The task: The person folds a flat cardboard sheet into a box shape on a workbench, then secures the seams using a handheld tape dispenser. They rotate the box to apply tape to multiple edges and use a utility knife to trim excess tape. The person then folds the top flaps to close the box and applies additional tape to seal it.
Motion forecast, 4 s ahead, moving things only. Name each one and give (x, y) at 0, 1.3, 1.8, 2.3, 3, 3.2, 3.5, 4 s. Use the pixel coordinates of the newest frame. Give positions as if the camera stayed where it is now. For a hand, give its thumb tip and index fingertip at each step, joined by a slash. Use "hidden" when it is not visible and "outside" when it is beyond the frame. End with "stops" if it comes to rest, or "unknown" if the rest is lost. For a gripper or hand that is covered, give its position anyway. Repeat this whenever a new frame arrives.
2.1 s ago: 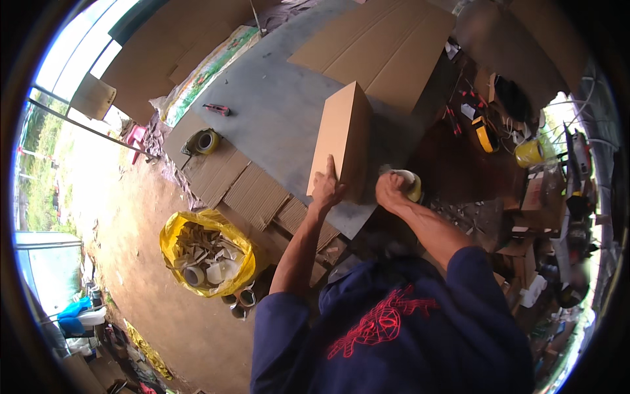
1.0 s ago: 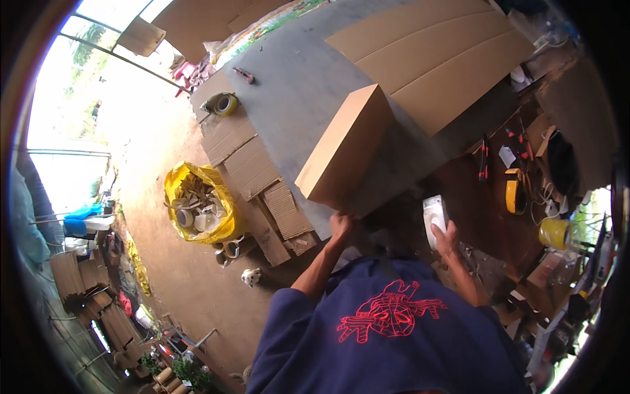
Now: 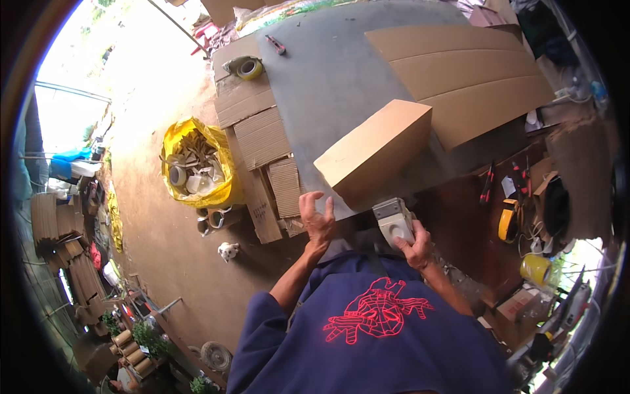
white handheld tape dispenser: (395, 223) (322, 217) (327, 213) (330, 213) (367, 234) (377, 231) (387, 220) (386, 208)
left hand: (332, 200)/(326, 192) (320, 152)/(321, 156) (341, 153)/(341, 157) (344, 149)/(338, 138) (344, 192)/(355, 152) (345, 192)/(355, 152) (347, 190)/(355, 152) (350, 188)/(362, 155)
right hand: (396, 239)/(402, 224) (312, 230)/(329, 229) (313, 223)/(330, 223) (316, 223)/(333, 222) (350, 244)/(362, 243) (364, 244)/(376, 240) (377, 236)/(392, 220) (377, 220)/(393, 211)

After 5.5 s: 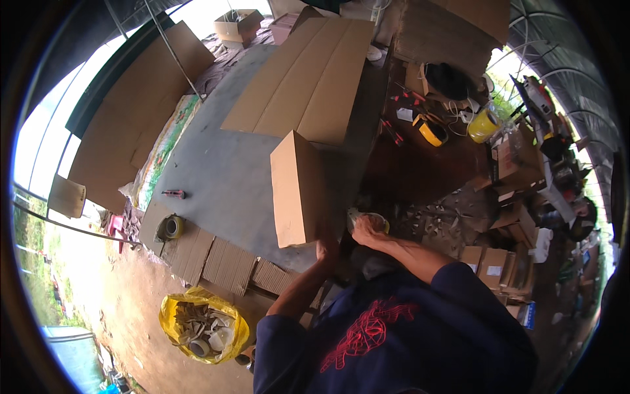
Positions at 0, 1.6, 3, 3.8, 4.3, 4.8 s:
folded brown cardboard box: (299, 190) (319, 209) (319, 209) (318, 210) (322, 204) (321, 200)
white handheld tape dispenser: (367, 223) (370, 206) (357, 218) (348, 219) (353, 221) (362, 228)
left hand: (346, 234)/(344, 220) (294, 278)/(284, 281) (303, 193)/(300, 193) (298, 202)/(292, 199) (330, 202)/(314, 198) (301, 188)/(297, 198)
right hand: (367, 230)/(375, 225) (382, 211)/(378, 207) (364, 219)/(363, 221) (356, 222)/(353, 221) (357, 224)/(351, 219) (369, 229)/(363, 225)

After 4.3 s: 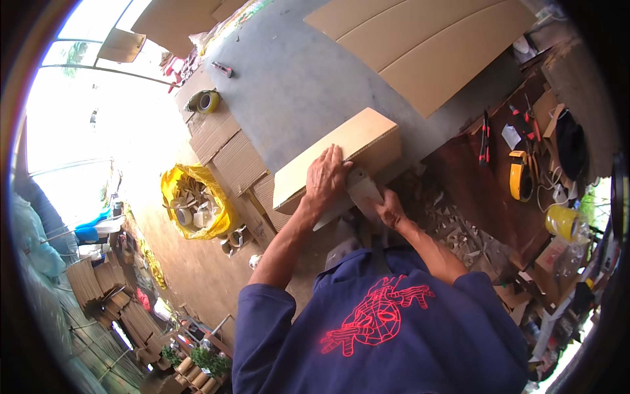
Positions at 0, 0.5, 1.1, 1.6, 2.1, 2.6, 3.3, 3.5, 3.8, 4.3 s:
folded brown cardboard box: (340, 161) (341, 155) (329, 145) (317, 126) (341, 167) (344, 170) (329, 160) (325, 147) (316, 143) (297, 135)
white handheld tape dispenser: (365, 193) (370, 206) (373, 213) (352, 176) (361, 198) (374, 214) (379, 208) (373, 196) (371, 199) (340, 171)
left hand: (350, 163)/(337, 147) (326, 131)/(320, 137) (319, 112)/(310, 128) (303, 90)/(295, 107) (329, 143)/(320, 137) (344, 169)/(331, 156) (317, 138)/(312, 148) (308, 116)/(298, 133) (291, 107)/(283, 129) (277, 97)/(273, 118)
right hand: (366, 200)/(367, 187) (373, 214)/(374, 202) (376, 220)/(377, 217) (355, 183)/(353, 175) (364, 206)/(368, 195) (376, 224)/(376, 207) (386, 220)/(388, 199) (379, 205)/(383, 193) (378, 211)/(382, 203) (346, 179)/(347, 169)

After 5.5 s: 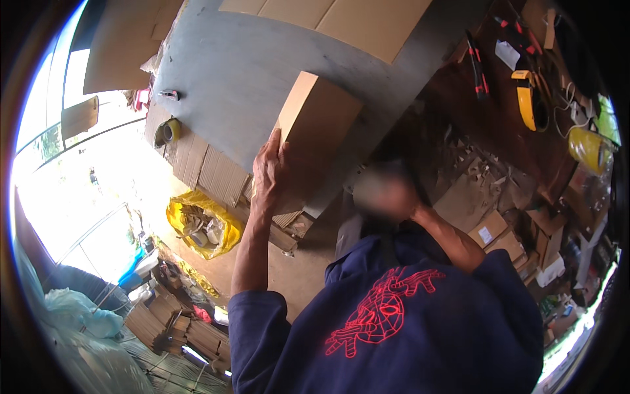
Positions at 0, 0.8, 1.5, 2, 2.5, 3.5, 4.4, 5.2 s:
folded brown cardboard box: (310, 138) (305, 145) (281, 139) (275, 136) (264, 123) (290, 141) (286, 141) (296, 140)
white handheld tape dispenser: (368, 189) (352, 190) (348, 187) (347, 177) (289, 152) (335, 169) (336, 168) (367, 196)
left hand: (285, 144)/(279, 131) (274, 135)/(273, 127) (237, 121)/(237, 140) (228, 115)/(228, 139) (231, 97)/(229, 115) (298, 142)/(282, 124) (306, 138)/(293, 128) (306, 140)/(293, 126)
right hand: (374, 197)/(375, 181) (361, 203)/(368, 189) (353, 196)/(359, 181) (351, 185)/(359, 173) (298, 161)/(307, 152) (340, 173)/(349, 161) (322, 152)/(340, 146) (355, 186)/(355, 175)

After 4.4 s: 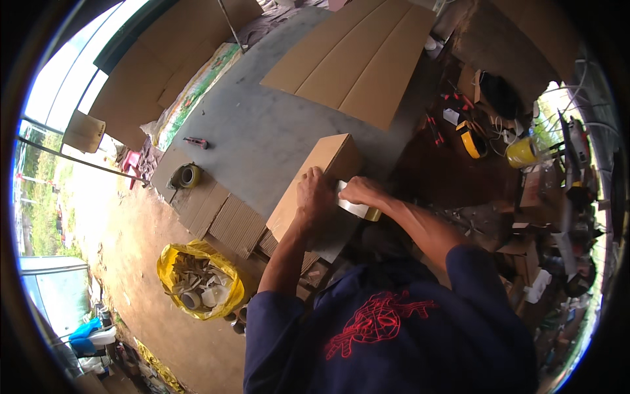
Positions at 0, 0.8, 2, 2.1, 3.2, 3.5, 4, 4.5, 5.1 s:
folded brown cardboard box: (315, 187) (322, 188) (317, 188) (315, 191) (346, 169) (348, 168) (340, 174) (325, 188) (320, 193)
white handheld tape dispenser: (356, 204) (377, 232) (444, 132) (446, 126) (452, 129) stops
long red and black utility knife: (434, 128) (434, 128) (434, 128) (434, 128) (429, 125) (429, 123) (425, 129) (376, 159) (376, 164)
left hand: (332, 183)/(321, 177) (330, 187)/(320, 176) (309, 199)/(302, 181) (309, 200)/(301, 183) (344, 177)/(338, 162) (343, 171)/(336, 161) (340, 170)/(336, 164) (349, 162)/(342, 160) (350, 161)/(341, 163)
right hand: (344, 194)/(354, 194) (365, 227)/(362, 222) (441, 141)/(450, 136) (441, 137)/(449, 129) (431, 141)/(430, 130) (431, 139)/(429, 130) (432, 145)/(431, 127) (377, 173)/(375, 161) (380, 176)/(378, 179)

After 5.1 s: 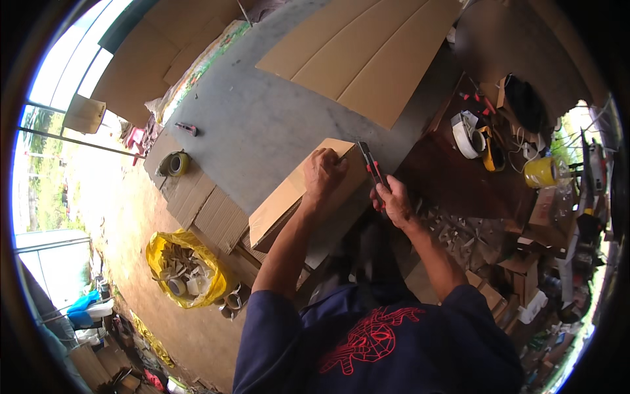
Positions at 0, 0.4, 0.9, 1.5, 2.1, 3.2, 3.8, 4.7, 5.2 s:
long red and black utility knife: (373, 168) (359, 169) (354, 168) (356, 165) (359, 165) (360, 162) (361, 167) (349, 171) (348, 171)
left hand: (344, 161)/(334, 163) (343, 161)/(334, 162) (340, 164)/(332, 164) (341, 163)/(332, 168) (342, 164)/(334, 167) (259, 253)/(268, 262) (273, 213)/(255, 203) (315, 195)/(312, 175) (314, 196)/(310, 178)
right hand: (376, 184)/(374, 186) (369, 186)/(369, 172) (366, 181)/(368, 172) (369, 178)/(373, 165) (374, 175)/(380, 163) (359, 171)/(361, 168) (370, 179)/(376, 176) (358, 183)/(367, 181) (358, 182)/(368, 179)

